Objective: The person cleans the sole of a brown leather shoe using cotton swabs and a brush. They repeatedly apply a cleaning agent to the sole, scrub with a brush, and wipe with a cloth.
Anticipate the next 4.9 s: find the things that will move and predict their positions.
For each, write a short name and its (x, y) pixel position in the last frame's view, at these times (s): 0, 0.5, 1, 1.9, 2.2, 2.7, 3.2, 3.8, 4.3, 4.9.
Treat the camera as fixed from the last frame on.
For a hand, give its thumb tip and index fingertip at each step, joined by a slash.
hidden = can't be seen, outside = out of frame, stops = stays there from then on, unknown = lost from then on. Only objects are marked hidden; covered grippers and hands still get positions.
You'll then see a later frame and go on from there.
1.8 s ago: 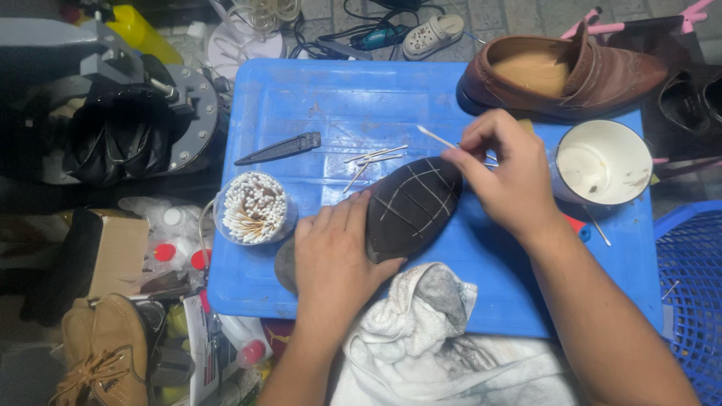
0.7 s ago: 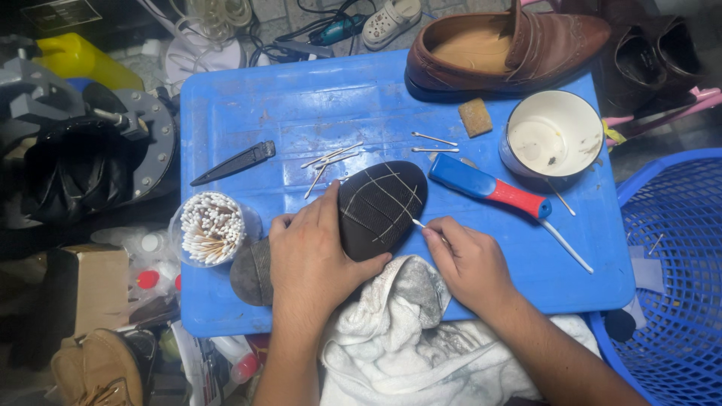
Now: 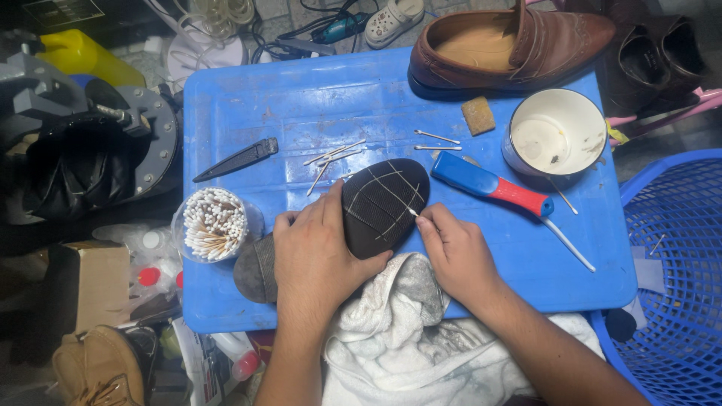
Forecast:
cotton swab: (419, 218) (421, 215) (415, 209) (386, 185) (383, 181) (377, 171) (434, 101) hidden hidden (446, 137)
cotton swab: (340, 157) (340, 157) (340, 157) (340, 157) (340, 157) (340, 157) (340, 157) (339, 152) (355, 143) (439, 197)
right hand: (422, 220)/(422, 223) (423, 216)/(429, 215) (419, 218)/(425, 216) (390, 193)/(398, 192) (385, 191)/(393, 190) (376, 176)/(385, 172) (435, 109)/(444, 102) (364, 146)/(362, 140) (368, 138)/(369, 129) (445, 206)/(450, 203)

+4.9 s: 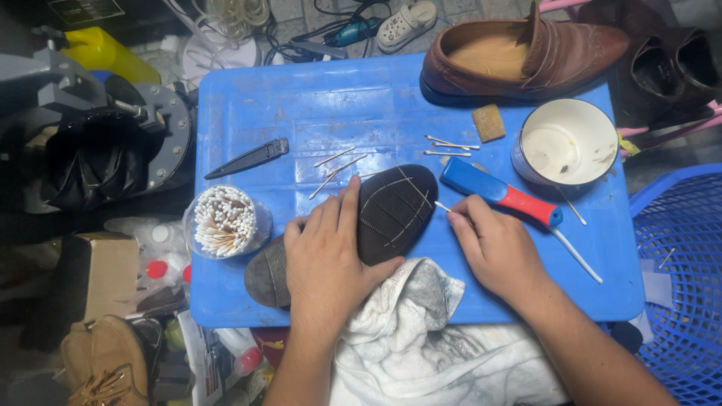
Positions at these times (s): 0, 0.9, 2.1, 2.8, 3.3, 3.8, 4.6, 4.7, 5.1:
brown leather shoe with black sole: (357, 230) (351, 230) (350, 228) (350, 227) (350, 229) (304, 260) (304, 265) stops
cotton swab: (447, 209) (436, 214) (417, 188) (395, 165) (424, 114) hidden hidden hidden hidden
cotton swab: (362, 177) (362, 177) (362, 177) (362, 177) (362, 177) (362, 177) (377, 157) (389, 161) (392, 203)
left hand: (401, 266)/(350, 175) (395, 267)/(347, 174) (392, 264)/(349, 172) (390, 264)/(347, 175) (391, 264)/(344, 180) (342, 300)/(293, 214) (342, 299)/(298, 219) stops
right hand: (453, 217)/(457, 214) (440, 221)/(446, 221) (420, 195)/(430, 187) (396, 171)/(403, 161) (433, 118)/(436, 112) (412, 158)/(409, 134) (398, 163)/(394, 156) (415, 163)/(405, 152) (410, 195)/(408, 191)

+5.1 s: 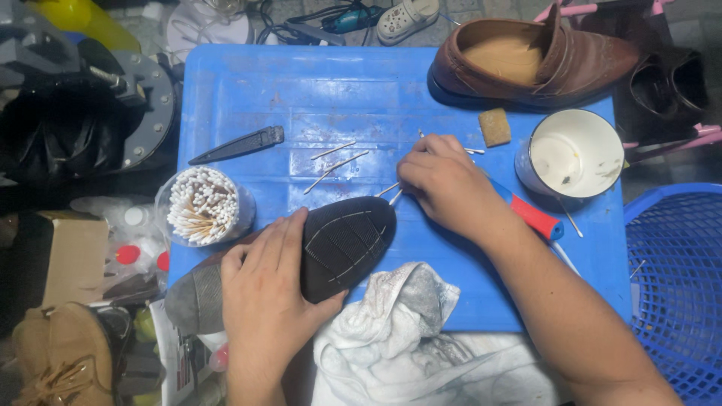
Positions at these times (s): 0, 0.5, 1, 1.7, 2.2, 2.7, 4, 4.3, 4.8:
cotton swab: (397, 196) (374, 209) (388, 216) (382, 221) (382, 221) (371, 236) (380, 227) (378, 230) (363, 247)
right hand: (413, 190)/(411, 185) (404, 208)/(389, 197) (410, 217)/(406, 210) (394, 223)/(392, 214) (391, 222)/(390, 213) (380, 234)/(384, 227) (389, 228)/(392, 224) (386, 232)/(389, 227) (372, 247)/(381, 241)

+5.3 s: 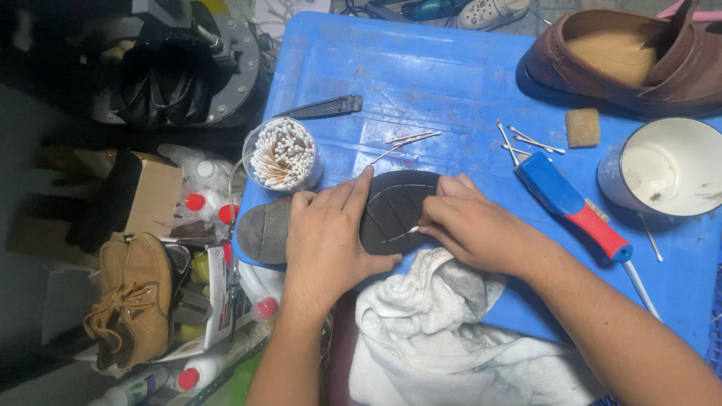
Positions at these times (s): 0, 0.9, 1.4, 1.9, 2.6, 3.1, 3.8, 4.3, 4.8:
cotton swab: (417, 229) (387, 243) (523, 132) hidden hidden hidden hidden hidden hidden
cotton swab: hidden (463, 194) (463, 194) (464, 183) (488, 161) (455, 185) (438, 186) (424, 187) (407, 186)
left hand: (393, 264)/(366, 167) (393, 265)/(365, 168) (398, 264)/(367, 164) (401, 242)/(365, 166) (381, 244)/(365, 169) (408, 271)/(366, 173) (403, 262)/(367, 173) stops
right hand: (423, 232)/(432, 226) (394, 246)/(400, 242) (530, 138)/(529, 138) (471, 197)/(463, 174) (494, 173)/(500, 161) (465, 192)/(465, 186) (445, 193)/(453, 189) (432, 196)/(438, 192) (426, 196)/(425, 190)

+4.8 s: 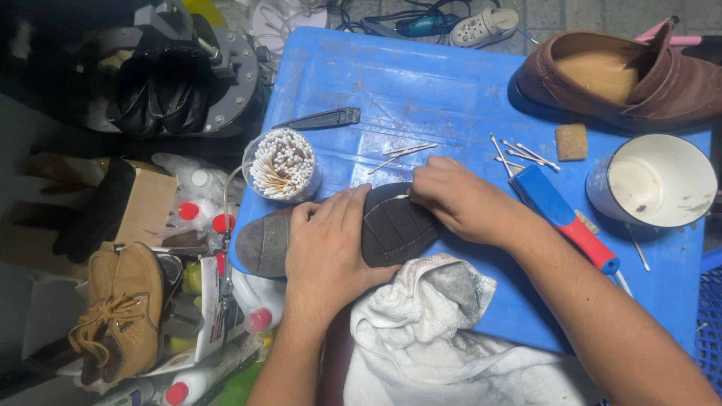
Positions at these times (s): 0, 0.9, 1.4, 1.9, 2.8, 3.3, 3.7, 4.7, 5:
brown leather shoe with black sole: (354, 229) (360, 231) (349, 234) (346, 239) (347, 233) (346, 235) (350, 234) (348, 241) (373, 233)
cotton swab: (404, 196) (378, 211) (362, 220) (356, 226) (490, 133) (484, 141) (473, 165) (478, 175) hidden
left hand: (397, 270)/(363, 183) (403, 273)/(344, 159) (335, 276)/(319, 211) (334, 280)/(320, 214) (357, 280)/(326, 206) (409, 272)/(367, 215) (379, 284)/(376, 273) (346, 285)/(328, 223) (365, 280)/(349, 216)
right hand: (421, 206)/(421, 201) (394, 223)/(366, 218) (395, 224)/(371, 212) (390, 227)/(361, 218) (501, 144)/(494, 130) (498, 158)/(489, 143) (483, 173)/(473, 153) (412, 234)/(404, 204) (460, 191)/(459, 163)

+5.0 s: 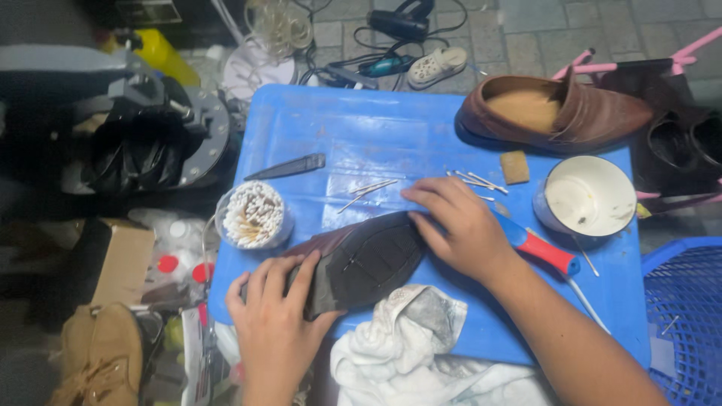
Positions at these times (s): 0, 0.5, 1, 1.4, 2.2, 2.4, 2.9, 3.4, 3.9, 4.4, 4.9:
brown leather shoe with black sole: (338, 268) (348, 266) (349, 265) (353, 266) (357, 265) (355, 265) (358, 266) (441, 285) (383, 271) (409, 261) (411, 254)
blue and red brush: (532, 242) (532, 242) (532, 242) (532, 242) (532, 242) (532, 242) (532, 242) (588, 279) (605, 219) (579, 197) (551, 215)
bunch of used cotton swabs: (478, 183) (451, 183) (441, 179) (464, 165) (499, 160) (639, 198) (670, 314) hidden hidden hidden hidden
left hand: (337, 316)/(313, 255) (347, 312)/(319, 255) (347, 316)/(325, 251) (346, 315)/(323, 251) (347, 313)/(326, 248) (343, 302)/(327, 242) (343, 301)/(335, 236) (401, 325)/(387, 252) (356, 322)/(327, 260) (380, 307)/(356, 246) (383, 304)/(357, 243)
right hand: (414, 220)/(408, 195) (461, 194)/(466, 175) (458, 191)/(456, 179) (480, 175)/(484, 167) (522, 178)/(531, 171) (667, 215)/(674, 210) (695, 322)/outside (596, 322)/(617, 301) (601, 250)/(618, 218) (597, 228)/(597, 203) (553, 258)/(556, 222)

